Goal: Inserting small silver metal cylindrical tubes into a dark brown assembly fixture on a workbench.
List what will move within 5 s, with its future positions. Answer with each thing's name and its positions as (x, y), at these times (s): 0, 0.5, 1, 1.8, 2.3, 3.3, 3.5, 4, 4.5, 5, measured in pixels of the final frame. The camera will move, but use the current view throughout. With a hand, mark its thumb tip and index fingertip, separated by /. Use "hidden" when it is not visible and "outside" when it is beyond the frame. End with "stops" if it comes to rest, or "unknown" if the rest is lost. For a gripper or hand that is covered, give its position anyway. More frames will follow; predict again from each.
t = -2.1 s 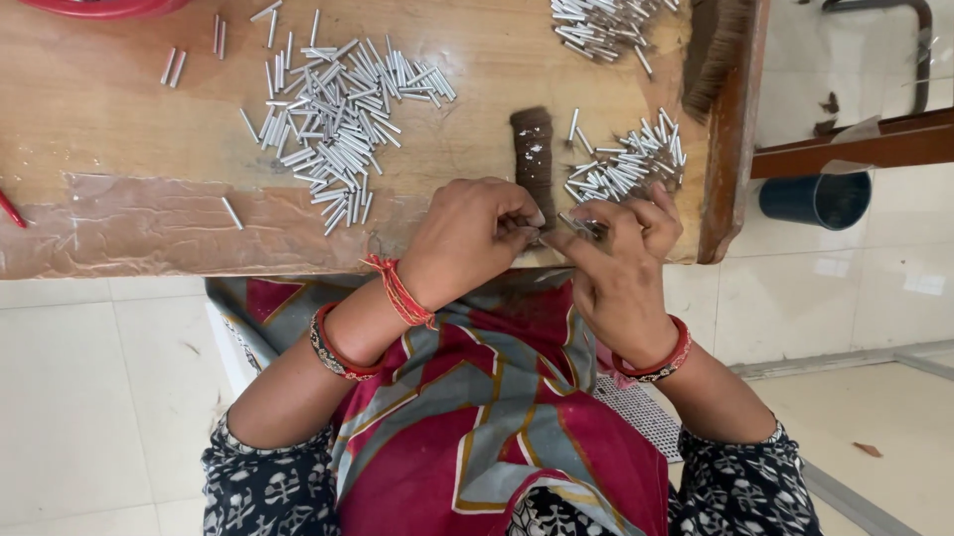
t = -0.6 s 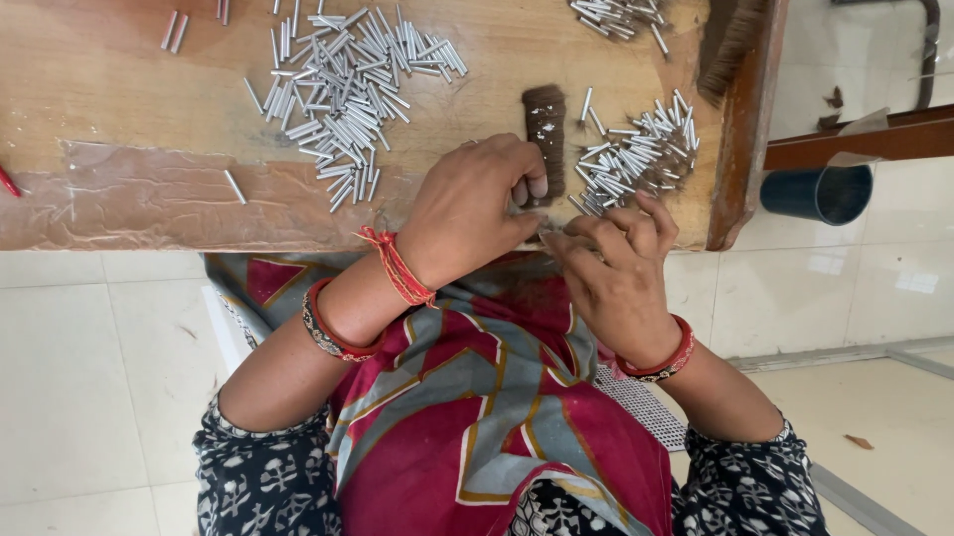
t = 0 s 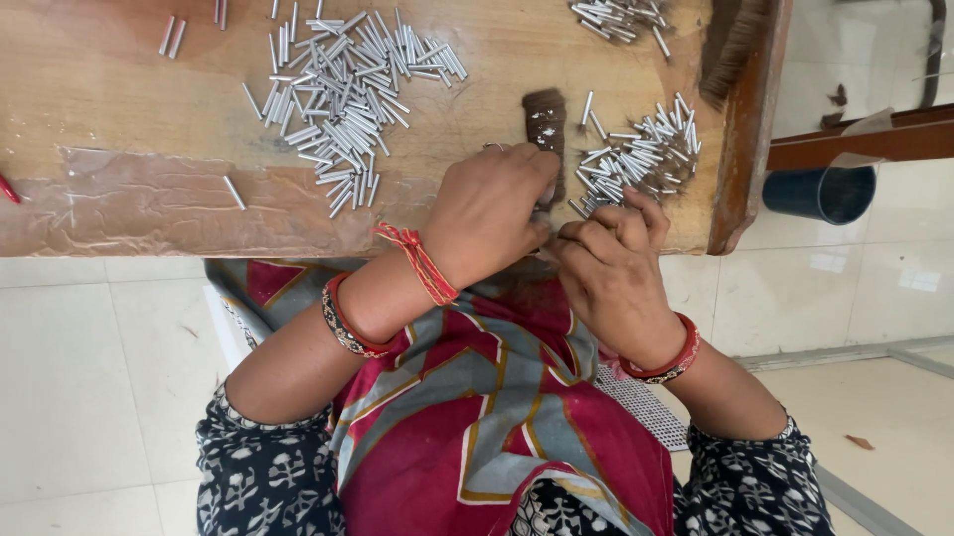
tuft of brown bristles: hidden (536, 252) (544, 267) (558, 272) (563, 268) (568, 282) (562, 284) hidden hidden hidden
left hand: (537, 218)/(539, 186) (510, 228)/(496, 212) (527, 270)/(523, 258) (461, 181)/(462, 173) (404, 110)/(412, 94) (541, 273)/(538, 262) (531, 267)/(529, 256) (532, 264)/(526, 247) (537, 267)/(524, 257) (536, 267)/(523, 257)
right hand: (564, 262)/(548, 246) (549, 262)/(545, 251) (558, 280)/(555, 272) (580, 275)/(571, 261) (590, 272)/(583, 257) (567, 288)/(570, 274) (565, 283)/(565, 267) (570, 280)/(565, 258) (554, 290)/(564, 246) (562, 279)/(560, 259)

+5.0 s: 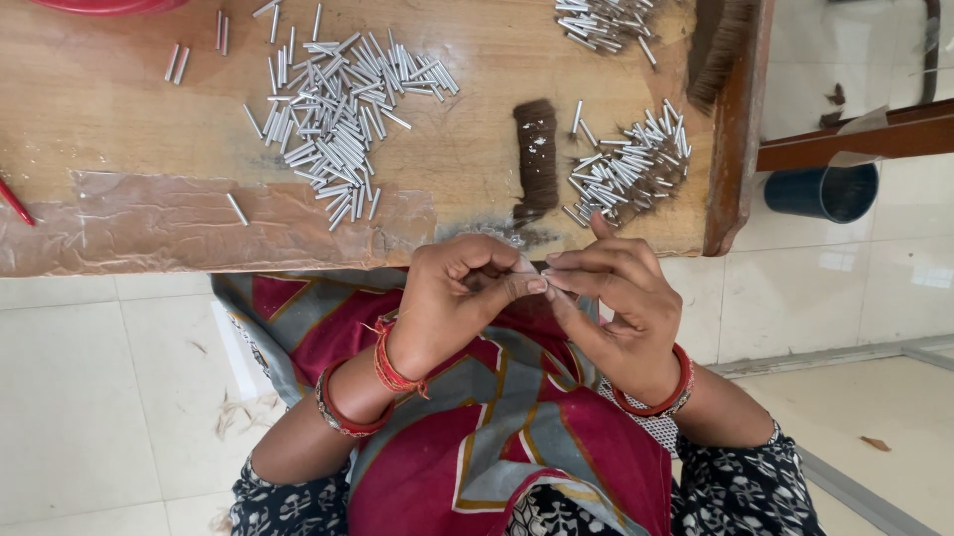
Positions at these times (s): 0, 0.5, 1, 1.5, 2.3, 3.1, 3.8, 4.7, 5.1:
pile of bristle-filled silver tubes: (630, 165) (630, 165) (630, 165) (630, 165) (630, 165) (624, 151) outside hidden hidden
left hand: (531, 282)/(518, 272) (515, 276)/(508, 273) (531, 287)/(525, 282) (531, 287)/(524, 287) (493, 225)/(490, 190) (571, 194)/(582, 169) outside (514, 166)/(487, 131) outside
right hand: (556, 293)/(553, 274) (543, 298)/(558, 262) (568, 298)/(555, 276) (568, 302)/(554, 280) (611, 222)/(651, 169) (597, 223)/(658, 118) (595, 48)/outside (654, 142)/(675, 129) (610, 143)/(626, 122)

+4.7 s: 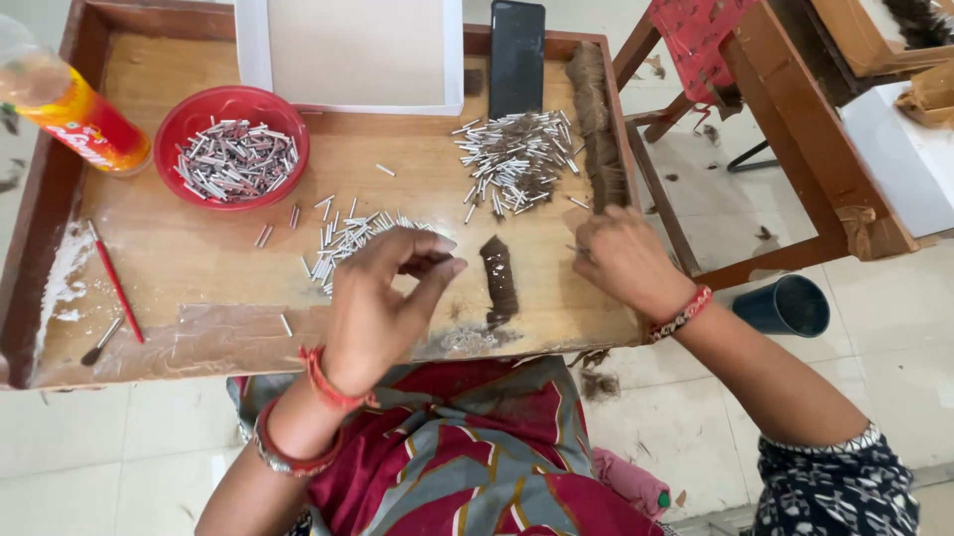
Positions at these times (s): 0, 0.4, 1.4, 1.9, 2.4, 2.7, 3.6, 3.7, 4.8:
left hand: (461, 269)/(443, 253) outside (476, 366)/(459, 305) (501, 319)/(490, 271) (494, 346)/(493, 289) (496, 357)/(495, 280) (495, 344)/(487, 282) (484, 339)/(470, 289) (500, 401)/(502, 401)
right hand: (581, 261)/(592, 250) (538, 260)/(545, 246) (552, 355)/(532, 284) (543, 376)/(510, 358) (531, 378)/(512, 362) (521, 378)/(509, 367) (522, 380)/(507, 365) (522, 378)/(502, 362) (519, 402)/(502, 385)

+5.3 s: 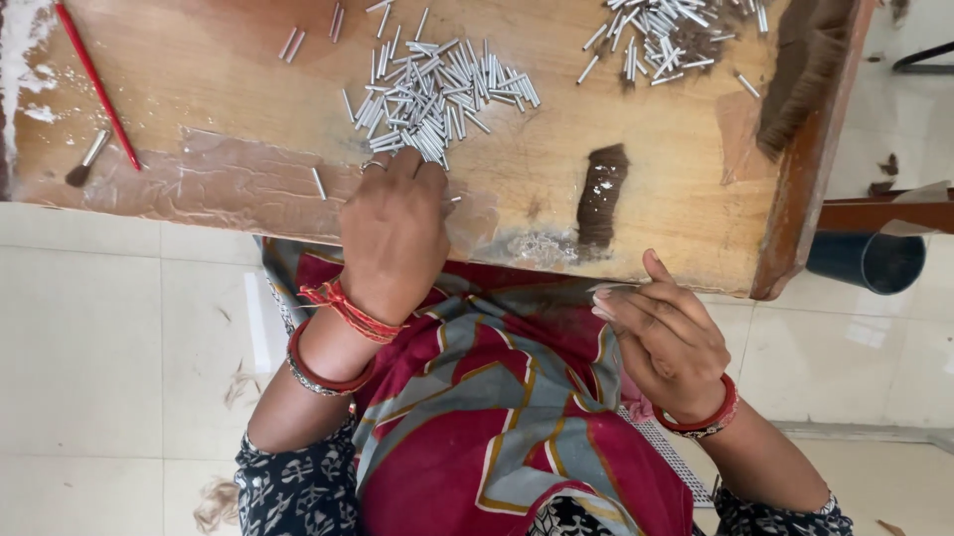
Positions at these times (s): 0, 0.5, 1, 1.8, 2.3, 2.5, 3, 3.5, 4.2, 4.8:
small silver tube: hidden (607, 307) (614, 313) (606, 295) (608, 299) (609, 305) (634, 251) (664, 194) stops
tuft of brown bristles: (599, 289) (615, 308) (617, 318) hidden hidden hidden hidden hidden hidden hidden
left hand: (430, 201)/(432, 196) (592, 293)/(595, 278) (591, 301)/(593, 291) (582, 291)/(578, 273) (585, 298)/(579, 286) (587, 301)/(579, 292) (585, 244)/(588, 221) (578, 234)/(602, 204) (592, 256)/(620, 180) (572, 235)/(571, 191)
right hand: (618, 308)/(604, 295) (626, 311)/(627, 302) (613, 320)/(620, 308) (604, 314)/(623, 268) (624, 318)/(623, 288) (609, 321)/(615, 290) (641, 266)/(647, 246) (623, 283)/(594, 262) (600, 278)/(600, 273) (599, 282)/(589, 263)

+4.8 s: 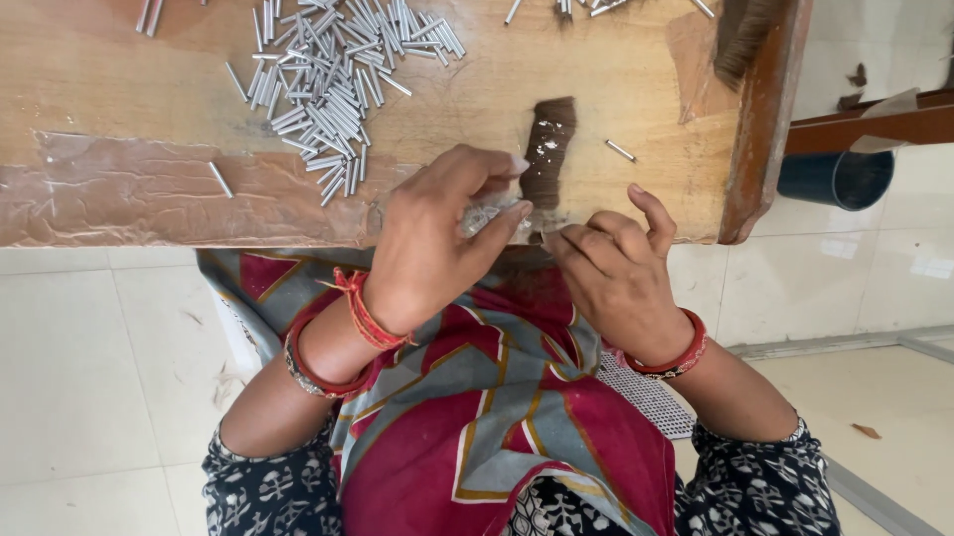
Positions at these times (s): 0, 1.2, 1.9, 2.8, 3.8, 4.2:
small silver tube: hidden hidden hidden (560, 286) (555, 267) (560, 274)
tuft of brown bristles: (540, 238) (559, 254) (560, 260) (573, 283) hidden hidden
left hand: (522, 210)/(514, 163) (492, 249)/(495, 237) (377, 174)/(370, 166) (540, 270)/(537, 257) (536, 263)/(530, 248) (539, 269)/(531, 255)
right hand: (563, 254)/(549, 236) (581, 276)/(569, 263) (584, 274)/(572, 265) (573, 290)/(576, 279) (564, 277)/(562, 254) (573, 288)/(565, 264)

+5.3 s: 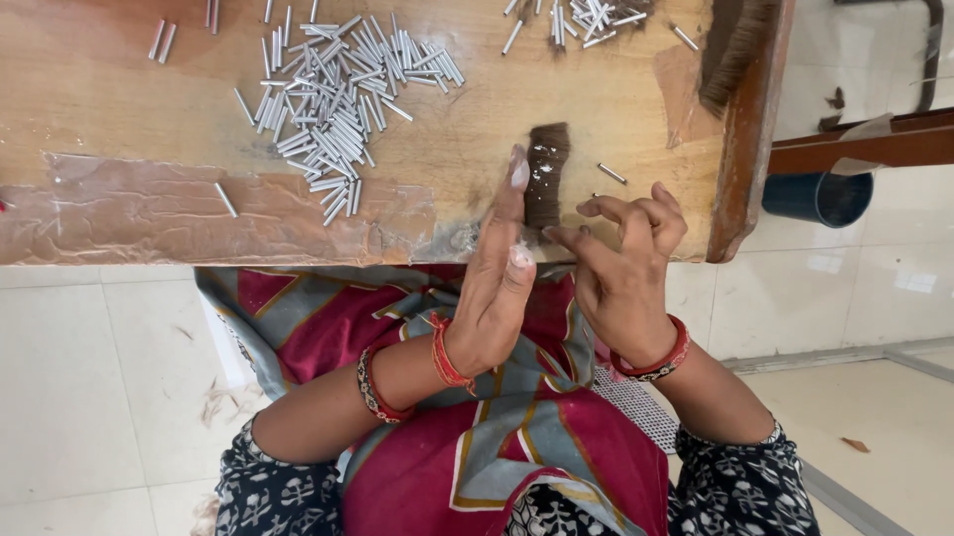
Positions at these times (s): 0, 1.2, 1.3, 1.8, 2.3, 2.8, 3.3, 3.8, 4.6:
small silver tube: hidden hidden hidden hidden hidden hidden hidden (561, 299) (553, 281)
tuft of brown bristles: hidden hidden hidden (536, 260) (550, 276) (549, 267) (556, 271) (573, 296) hidden
left hand: (523, 255)/(512, 174) (541, 224)/(545, 192) (541, 225)/(542, 198) (513, 258)/(500, 239) (536, 287)/(533, 278) (520, 288)/(512, 277) (372, 202)/(366, 180) (541, 284)/(545, 266) (533, 273)/(526, 258)
right hand: (588, 255)/(551, 232) (560, 270)/(555, 256) (560, 267)/(556, 254) (550, 270)/(548, 258) (553, 297)/(559, 272) (576, 296)/(556, 282) (575, 292)/(562, 278) (578, 304)/(579, 293) (572, 287)/(563, 270)

